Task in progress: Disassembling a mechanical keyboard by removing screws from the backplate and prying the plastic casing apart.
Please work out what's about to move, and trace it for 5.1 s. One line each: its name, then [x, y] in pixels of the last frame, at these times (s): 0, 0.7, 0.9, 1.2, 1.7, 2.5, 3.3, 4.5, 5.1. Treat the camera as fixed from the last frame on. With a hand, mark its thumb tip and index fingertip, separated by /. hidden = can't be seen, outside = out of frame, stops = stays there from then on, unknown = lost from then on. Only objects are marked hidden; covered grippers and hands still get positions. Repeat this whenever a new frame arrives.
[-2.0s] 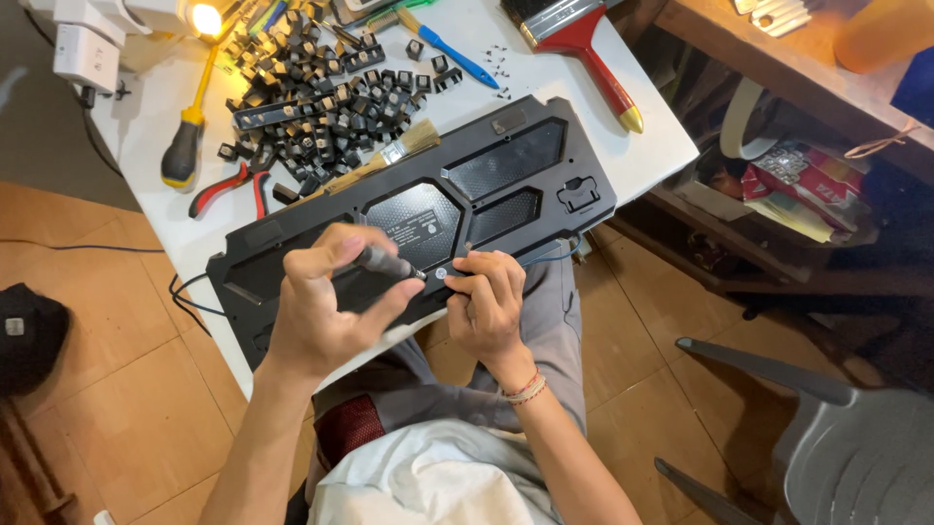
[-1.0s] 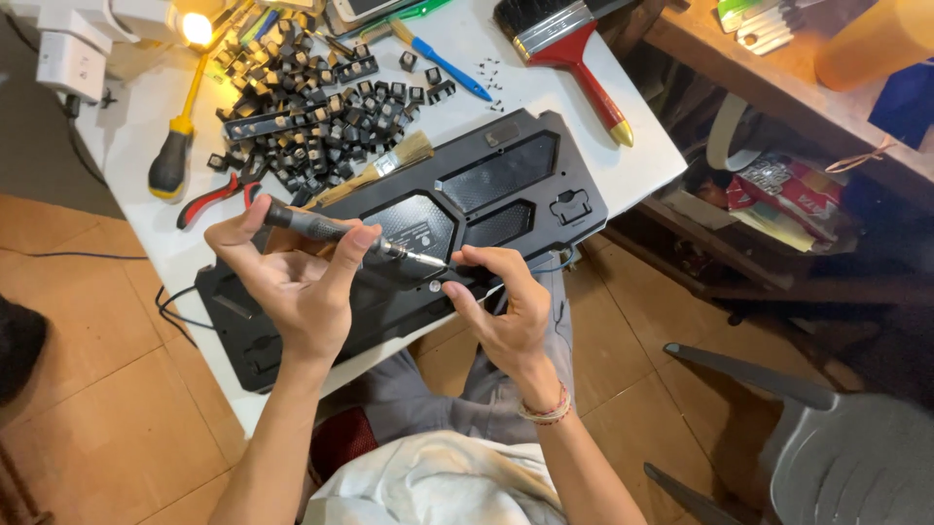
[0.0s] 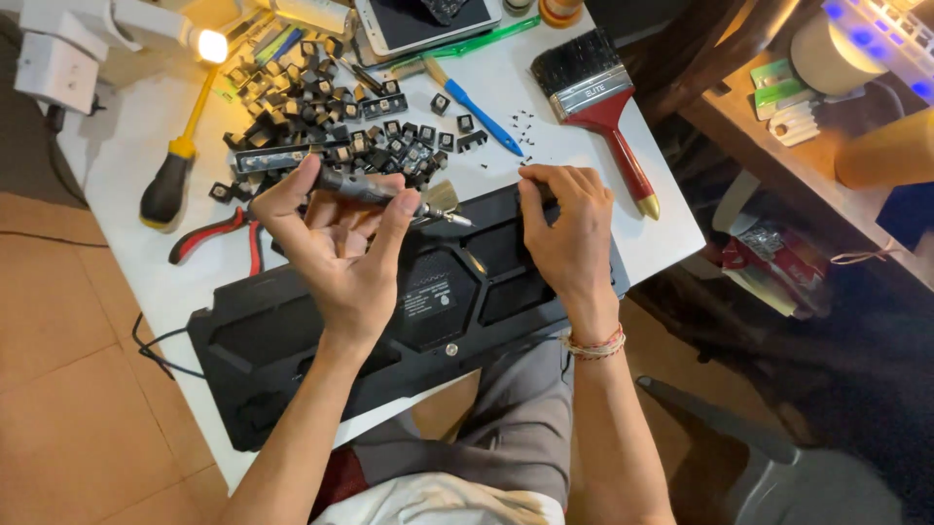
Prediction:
grey precision screwdriver: [374, 194] [418, 153] [398, 164] [281, 287] [293, 361] [337, 290] [337, 308] hidden hidden
left hand: [402, 203]/[321, 174] [442, 162]/[371, 125] [419, 174]/[346, 134] [316, 295]/[216, 253] [326, 355]/[273, 344] [289, 284]/[238, 237] [368, 306]/[344, 262] [351, 290]/[349, 282] [334, 282]/[312, 278]
right hand: [523, 184]/[516, 177] [504, 191]/[500, 181] [502, 204]/[503, 199] [401, 317]/[380, 300] [360, 346]/[329, 337] [317, 297]/[324, 290] [353, 292]/[341, 247] [318, 260]/[342, 246] [200, 257]/[236, 186]

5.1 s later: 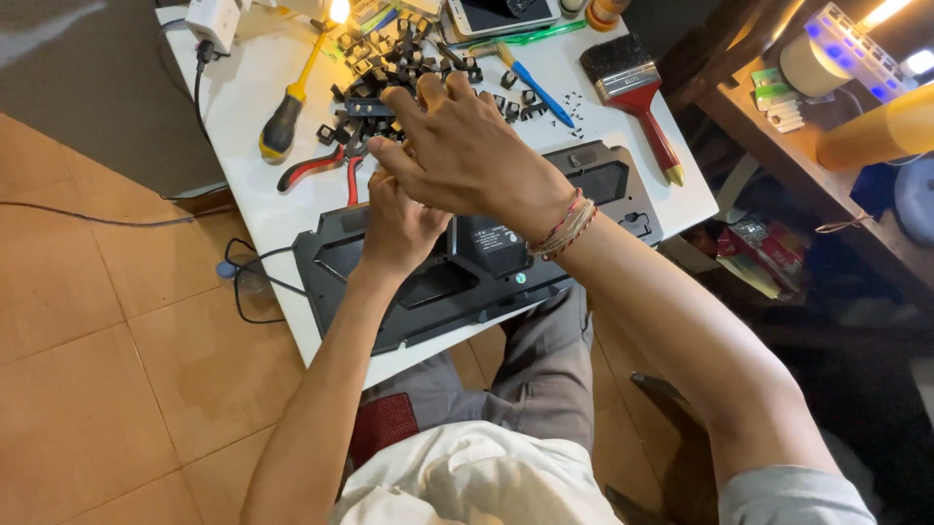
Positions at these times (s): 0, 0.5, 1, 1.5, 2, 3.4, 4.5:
grey precision screwdriver: hidden hidden hidden hidden hidden [456, 186] [436, 167]
left hand: [449, 196]/[426, 195] [435, 201]/[412, 189] [395, 221]/[376, 204] [409, 227]/[393, 201] [454, 194]/[435, 145] [478, 189]/[457, 155] [462, 168]/[426, 128]
right hand: [373, 147]/[391, 103] [355, 152]/[384, 123] [367, 141]/[386, 98] [373, 112]/[414, 115] [383, 110]/[431, 107] [579, 218]/[566, 206] [578, 218]/[566, 207]

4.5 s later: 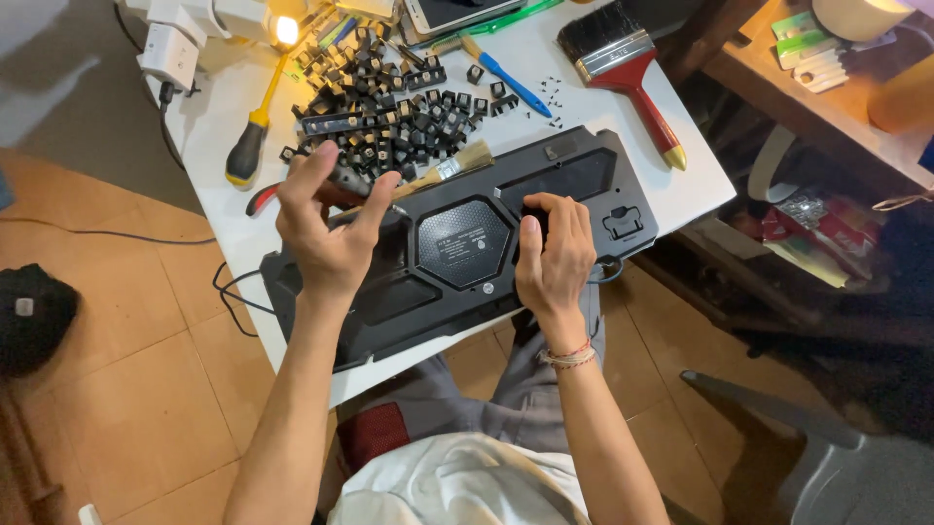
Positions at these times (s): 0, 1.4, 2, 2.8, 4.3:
grey precision screwdriver: [352, 182] [467, 66] [341, 208] [352, 256] [376, 275]
left hand: [388, 179]/[326, 145] [489, 67]/[433, 31] [366, 212]/[289, 170] [378, 260]/[333, 225] [392, 275]/[378, 238]
right hand: [531, 220]/[528, 206] [568, 97]/[565, 93] [450, 256]/[439, 239] [437, 275]/[411, 260] [441, 289]/[417, 274]

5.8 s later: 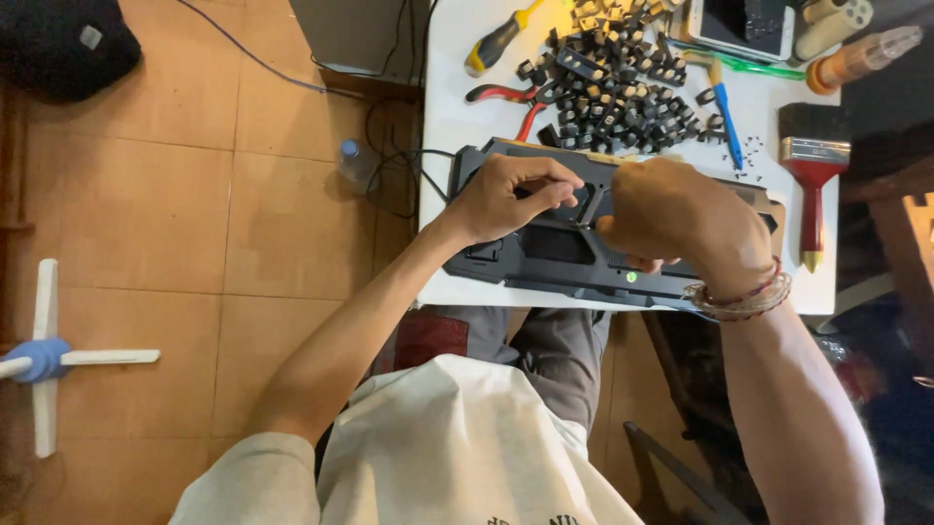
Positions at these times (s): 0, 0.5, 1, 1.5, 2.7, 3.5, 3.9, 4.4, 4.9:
grey precision screwdriver: [595, 225] [589, 220] [588, 212] [586, 219] hidden [636, 191] [607, 203] [588, 190] [595, 174]
left hand: [570, 191]/[581, 191] [571, 202]/[582, 200] [570, 218]/[583, 204] [571, 212]/[582, 205] [580, 220]/[583, 209] [619, 201]/[662, 166] [608, 214]/[620, 180] [589, 203]/[581, 161] [603, 194]/[589, 139]
right hand: [623, 229]/[645, 273] [617, 223]/[608, 214] [618, 220]/[614, 212] [600, 226]/[632, 237] [589, 196]/[596, 162] [619, 248]/[623, 225] [609, 247]/[606, 238] stops

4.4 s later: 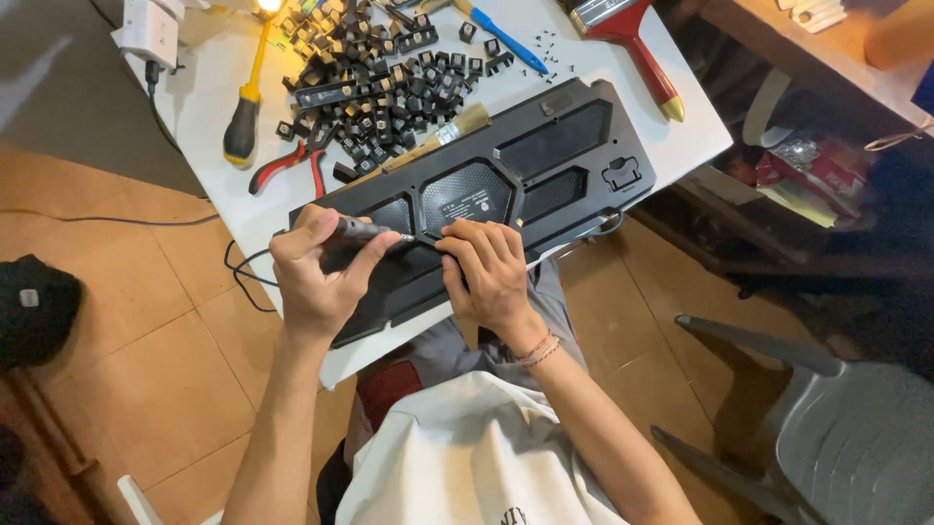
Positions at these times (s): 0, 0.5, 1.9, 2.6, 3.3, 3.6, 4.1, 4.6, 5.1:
grey precision screwdriver: [363, 230] [338, 227] [339, 214] [376, 224] [374, 228] [359, 224] [355, 209] [433, 100] [435, 77]
left hand: [383, 234]/[325, 220] [372, 229]/[293, 212] [366, 225]/[295, 195] [397, 231]/[359, 203] [407, 238]/[350, 209] [378, 230]/[321, 207] [385, 214]/[295, 187] [456, 109]/[373, 69] [458, 86]/[395, 46]
right hand: [442, 252]/[436, 245] [441, 251]/[436, 245] [441, 249]/[438, 243] [440, 249]/[437, 243] [441, 251]/[438, 245] [442, 251]/[439, 244] [433, 245]/[443, 215] [546, 96]/[543, 92] [542, 72]/[534, 59]

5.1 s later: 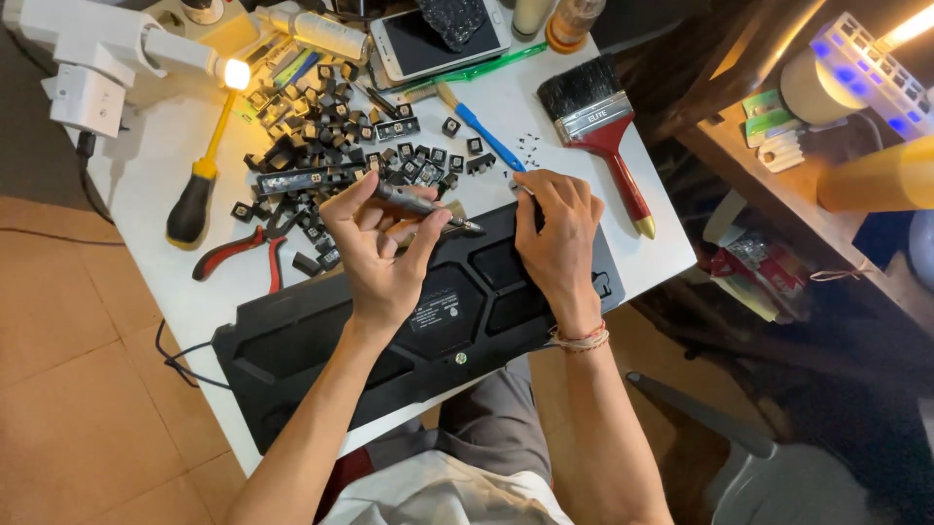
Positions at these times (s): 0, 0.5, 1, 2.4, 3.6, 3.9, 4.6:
grey precision screwdriver: [413, 206] [238, 366] [139, 466] [175, 439] [130, 458] [176, 442] [128, 466]
left hand: [437, 215]/[372, 173] [273, 365]/[171, 342] [180, 463]/[65, 472] [218, 427]/[167, 440] [178, 450]/[99, 466] [207, 428]/[169, 444] [174, 454]/[103, 477]
right hand: [524, 192]/[516, 178] [397, 356]/[369, 350] [352, 421]/[327, 434] [333, 413]/[310, 421] stops

